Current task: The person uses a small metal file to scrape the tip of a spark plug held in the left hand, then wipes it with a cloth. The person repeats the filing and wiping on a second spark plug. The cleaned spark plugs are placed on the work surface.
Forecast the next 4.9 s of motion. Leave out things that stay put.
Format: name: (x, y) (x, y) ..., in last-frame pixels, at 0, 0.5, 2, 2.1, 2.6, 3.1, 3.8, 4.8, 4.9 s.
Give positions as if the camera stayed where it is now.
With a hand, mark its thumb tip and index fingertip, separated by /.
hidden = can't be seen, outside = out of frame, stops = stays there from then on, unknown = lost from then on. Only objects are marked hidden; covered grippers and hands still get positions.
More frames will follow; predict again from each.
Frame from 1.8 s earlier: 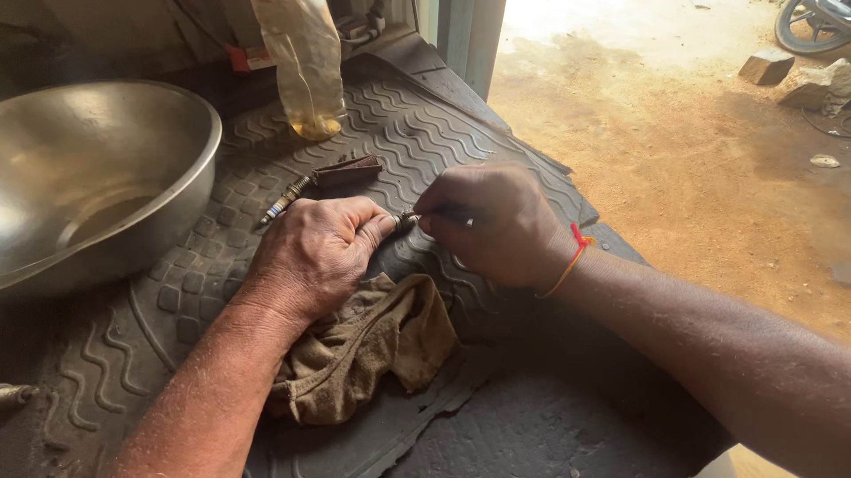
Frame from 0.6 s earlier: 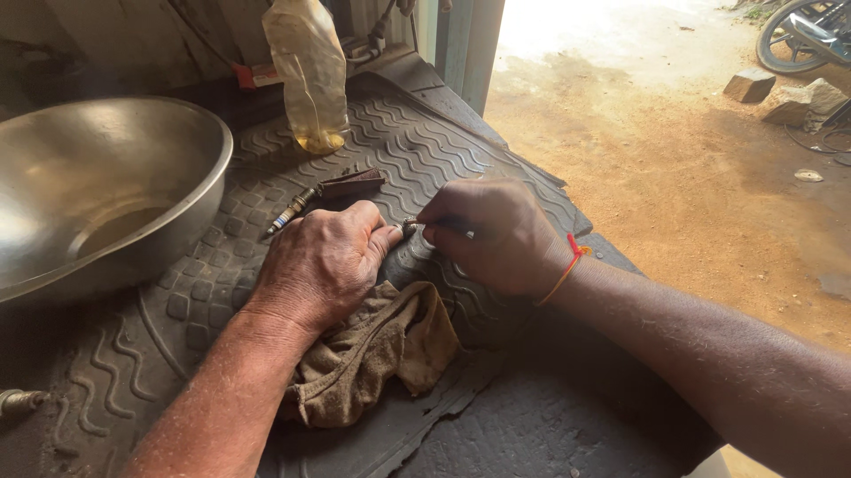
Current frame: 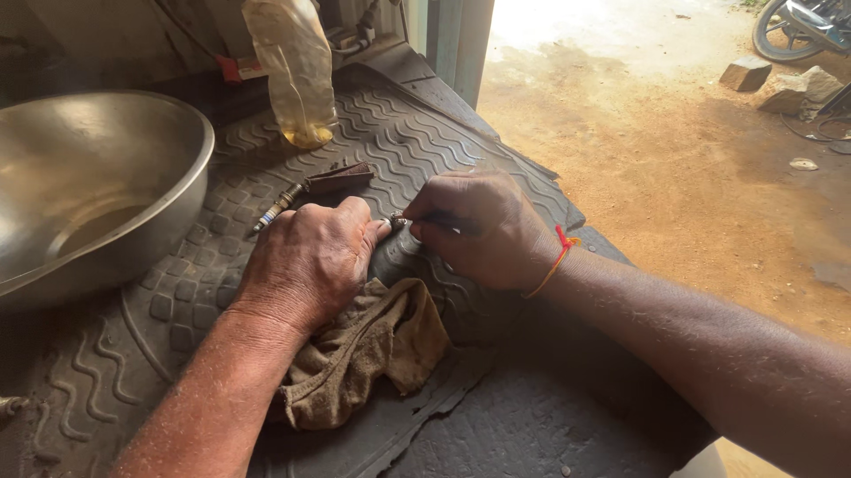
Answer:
small thin metal file: (428, 223) (428, 217) (430, 216) (430, 217) (428, 220) (429, 218) (426, 218) (434, 183) (435, 193)
left hand: (386, 221)/(359, 232) (386, 229)/(358, 229) (390, 236)/(363, 214) (386, 229)/(361, 224) (378, 217)/(354, 234) (383, 227)/(354, 236) (384, 227)/(354, 233) (387, 231)/(374, 232) (388, 237)/(378, 229)
right hand: (416, 230)/(415, 218) (415, 226)/(413, 211) (418, 225)/(415, 210) (418, 225)/(415, 210) (415, 230)/(413, 213) (416, 227)/(413, 210) (415, 228)/(412, 211) (432, 192)/(433, 181) (433, 198)/(436, 190)

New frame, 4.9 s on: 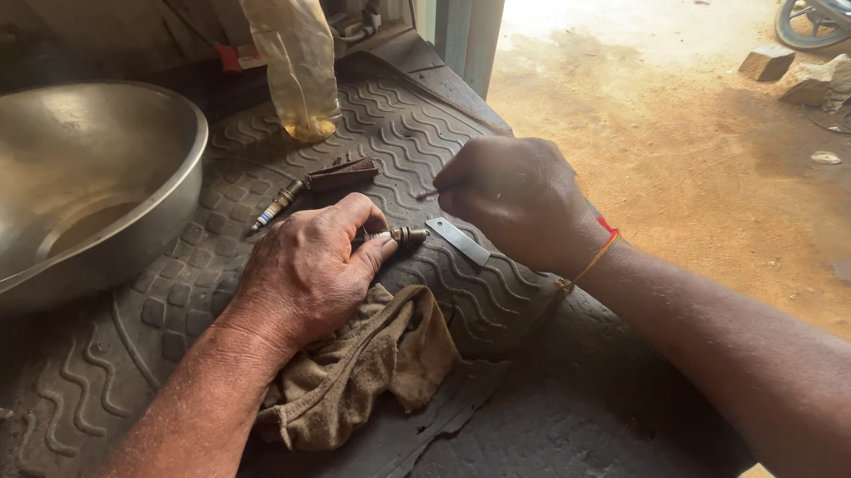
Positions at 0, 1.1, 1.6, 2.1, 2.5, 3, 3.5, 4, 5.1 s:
small thin metal file: (440, 191) (444, 216) (440, 218) (439, 217) (439, 218) (436, 218) (438, 218) (440, 220) (449, 206)
left hand: (390, 239)/(379, 229) (393, 253)/(379, 245) (397, 246)/(381, 246) (396, 241)/(377, 256) (394, 248)/(380, 244) (397, 235)/(370, 250) (393, 244)/(374, 239) (393, 232)/(369, 246) (394, 216)/(374, 240)
right hand: (439, 197)/(442, 188) (447, 217)/(446, 214) (445, 220)/(440, 216) (443, 224)/(442, 217) (443, 224)/(443, 216) (448, 225)/(443, 219) (438, 224)/(440, 218) (440, 229)/(441, 221) (435, 214)/(440, 213)

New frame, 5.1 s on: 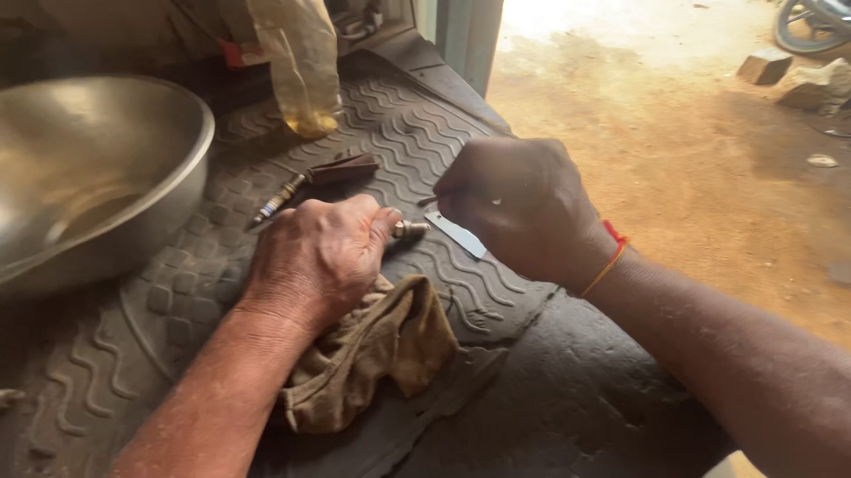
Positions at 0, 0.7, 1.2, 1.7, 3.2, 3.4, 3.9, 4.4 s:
small thin metal file: (445, 200) (437, 214) (438, 210) (449, 198) (420, 250) (442, 208) (441, 204) (435, 206)
left hand: (390, 211)/(371, 235) (390, 208)/(370, 237) (391, 209)/(372, 232) (390, 205)/(371, 230) (380, 214)/(364, 236) (387, 219)/(364, 237) (394, 258)/(384, 232) (391, 243)/(385, 232)
right hand: (431, 208)/(436, 208) (431, 224)/(434, 218) (432, 216)/(436, 206) (436, 197)/(445, 193) (422, 267)/(420, 259) (433, 212)/(436, 207) stops

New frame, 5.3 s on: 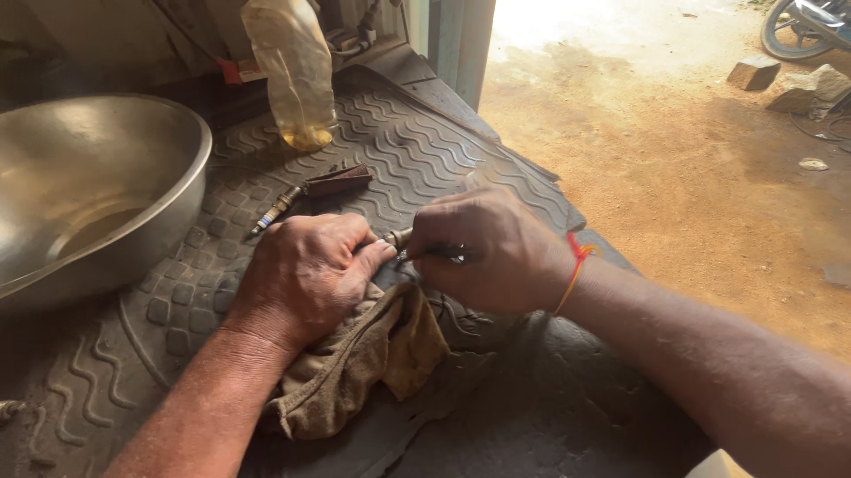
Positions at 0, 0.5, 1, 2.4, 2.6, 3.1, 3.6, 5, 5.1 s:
small thin metal file: (425, 252) (426, 218) (428, 252) (429, 220) stops
left hand: (388, 245)/(365, 252) (387, 252)/(373, 243) (385, 238)/(359, 252) (381, 252)/(372, 236) (391, 264)/(374, 237) (388, 258)/(372, 243) (386, 258)/(378, 236) (387, 260)/(360, 253) (387, 261)/(360, 254)
right hand: (420, 258)/(422, 252) (421, 227)/(422, 215) (428, 258)/(427, 252) (425, 227)/(426, 214) (424, 227)/(425, 212) (425, 224)/(428, 209) (423, 226)/(424, 210) (412, 218)/(414, 221) (412, 218)/(414, 220)

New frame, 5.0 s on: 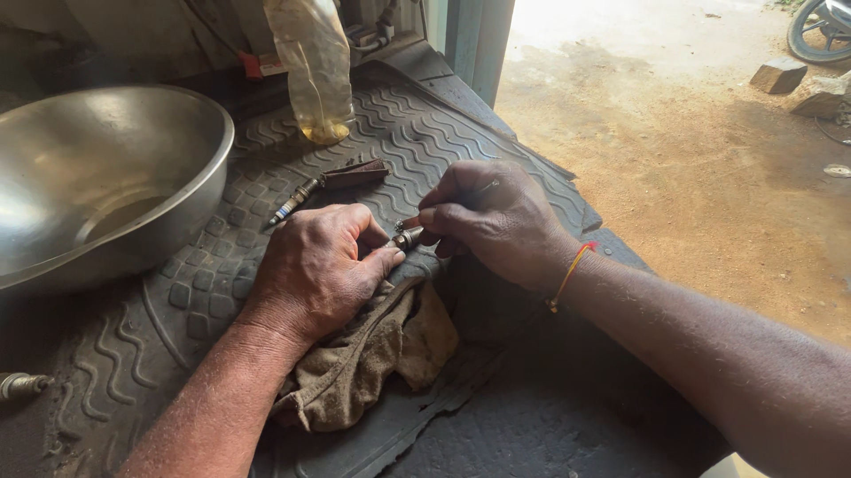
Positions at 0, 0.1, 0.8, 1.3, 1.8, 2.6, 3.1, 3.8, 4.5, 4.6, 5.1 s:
spark plug with white insulator: (400, 242) (399, 241) (404, 241) (398, 239) (399, 244) (396, 234) (391, 236) stops
small thin metal file: (436, 211) (438, 211) (430, 222) (428, 219) (427, 222) (431, 208) (416, 220) (438, 200) (426, 215) stops
left hand: (400, 254)/(373, 247) (401, 256)/(374, 248) (399, 253)/(377, 247) (395, 250)/(374, 249) (395, 250)/(384, 243) (390, 248)/(375, 241) (392, 243)/(371, 240) (384, 239)/(372, 225) (386, 239)/(366, 235) (386, 238)/(367, 235) (384, 241)/(364, 241)
right hand: (425, 213)/(428, 216) (426, 213)/(428, 215) (423, 232)/(423, 226) (426, 223)/(426, 218) (419, 231)/(419, 223) (435, 203)/(430, 203) (414, 225)/(414, 223) (431, 206)/(427, 199) (425, 226)/(421, 216) (420, 234)/(414, 222) (416, 223)/(412, 211)

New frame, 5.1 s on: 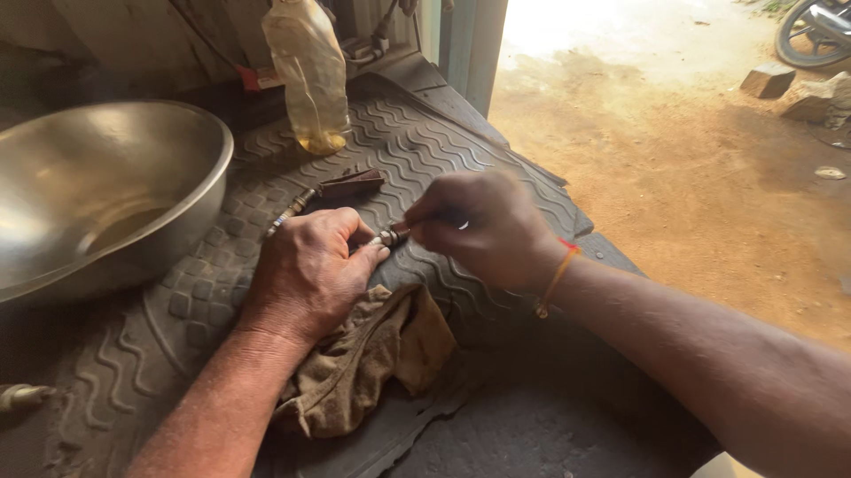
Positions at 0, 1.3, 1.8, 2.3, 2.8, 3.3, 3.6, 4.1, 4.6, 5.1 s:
spark plug with white insulator: (383, 239) (390, 238) (389, 235) (389, 231) (389, 232) (391, 230) (393, 229) (389, 232) (393, 225) (397, 230)
small thin metal file: (422, 223) (427, 201) (424, 221) (423, 210) (428, 233) (431, 230) (429, 230) (427, 230) (426, 226) (444, 226)
left hand: (382, 246)/(362, 245) (388, 246)/(369, 242) (387, 238)/(366, 249) (388, 235)/(372, 243) (389, 232)/(366, 242) (391, 236)/(378, 234) (387, 231)/(375, 241) (391, 241)/(378, 226) (394, 235)/(373, 235) (390, 223)/(372, 235)
right hand: (414, 228)/(410, 215) (412, 206)/(429, 202) (414, 230)/(424, 220) (415, 219)/(421, 210) (418, 242)/(424, 232) (415, 236)/(422, 224) (416, 240)/(423, 227) (416, 234)/(420, 221) (415, 233)/(418, 218) (428, 227)/(435, 217)

